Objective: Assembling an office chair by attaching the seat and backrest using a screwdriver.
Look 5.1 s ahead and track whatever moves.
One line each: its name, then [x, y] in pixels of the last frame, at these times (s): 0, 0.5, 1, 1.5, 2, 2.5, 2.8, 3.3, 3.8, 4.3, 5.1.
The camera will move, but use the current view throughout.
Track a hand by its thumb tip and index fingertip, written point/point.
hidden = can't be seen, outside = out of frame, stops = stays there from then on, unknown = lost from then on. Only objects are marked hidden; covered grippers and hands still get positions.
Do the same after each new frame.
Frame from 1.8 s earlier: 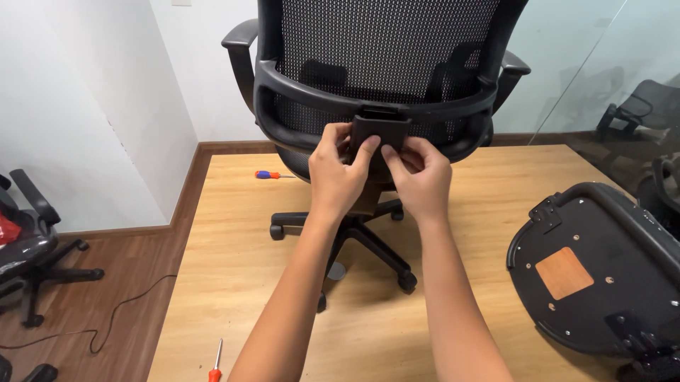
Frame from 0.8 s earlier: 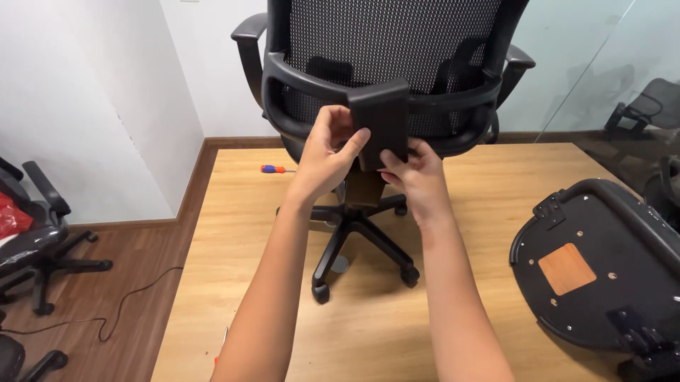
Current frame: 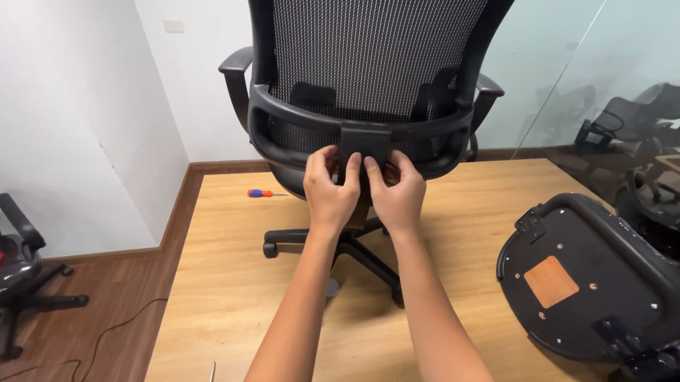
black plastic backrest cover: [364, 149] [361, 155] [369, 156] [357, 150] [352, 145] [360, 149] [371, 150] [378, 155] [377, 153] [371, 152] [380, 159]
left hand: [356, 156]/[339, 147] [354, 149]/[338, 152] [364, 151]/[341, 155] [352, 145]/[331, 150] [343, 121]/[331, 142] [348, 123]/[339, 157] [359, 123]/[357, 151] [361, 124]/[366, 144] [358, 120]/[358, 139] [361, 123]/[356, 135] [362, 141]/[362, 141]
right hand: [369, 158]/[378, 151] [370, 156]/[382, 150] [377, 138]/[375, 151] [359, 123]/[359, 142] [359, 123]/[354, 141] [368, 125]/[359, 152] [381, 124]/[369, 149] [393, 127]/[384, 138] [399, 122]/[396, 131] [387, 136]/[382, 143] [409, 141]/[399, 151]

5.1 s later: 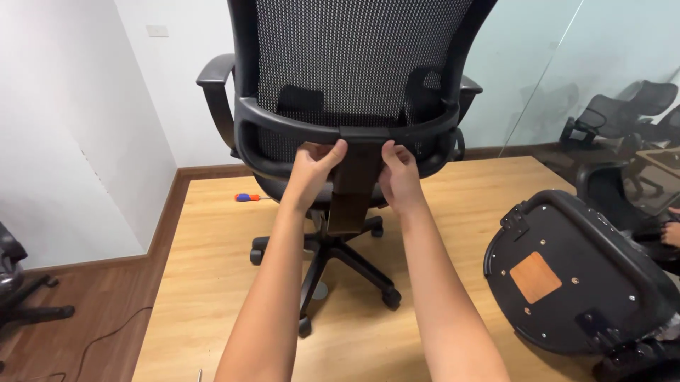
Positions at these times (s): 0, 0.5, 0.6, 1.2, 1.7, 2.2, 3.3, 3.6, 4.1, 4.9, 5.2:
black plastic backrest cover: [361, 159] [362, 159] [361, 162] [364, 161] [361, 161] [411, 158] hidden hidden hidden hidden hidden
black mesh-back office chair: [345, 157] [346, 155] [345, 157] [349, 157] [347, 157] [362, 159] [331, 174] [327, 183] [327, 181] [349, 181] [354, 184]
left hand: [343, 142]/[344, 142] [343, 133]/[350, 142] [346, 129]/[348, 143] [355, 131]/[357, 140] [359, 146]/[351, 145] [281, 126]/[270, 122] [222, 137]/[228, 130] [268, 163]/[282, 179] [297, 186]/[289, 165] [336, 209]/[312, 185] [339, 214]/[313, 190]
right hand: [390, 141]/[381, 150] [390, 137]/[374, 143] [388, 137]/[369, 139] [403, 121]/[379, 131] [374, 142]/[367, 152] [397, 152]/[422, 141] [218, 149]/[229, 120] [224, 150]/[239, 141] [328, 201]/[359, 185] [366, 210]/[382, 188] [371, 215]/[384, 188]

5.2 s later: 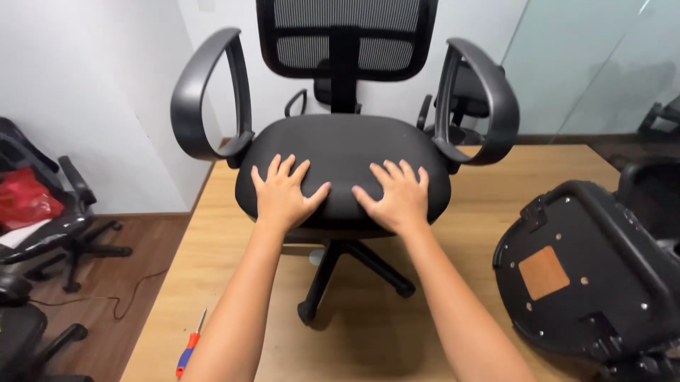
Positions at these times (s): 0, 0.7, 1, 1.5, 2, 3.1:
left hand: [325, 187]/[304, 163] [333, 212]/[327, 178] [333, 210]/[328, 176] [335, 213]/[328, 179] [334, 214]/[328, 180] [309, 246]/[307, 231]
right hand: [356, 191]/[375, 165] [352, 215]/[367, 175] [349, 215]/[367, 173] [348, 219]/[367, 176] [349, 219]/[366, 177] [403, 211]/[406, 195]

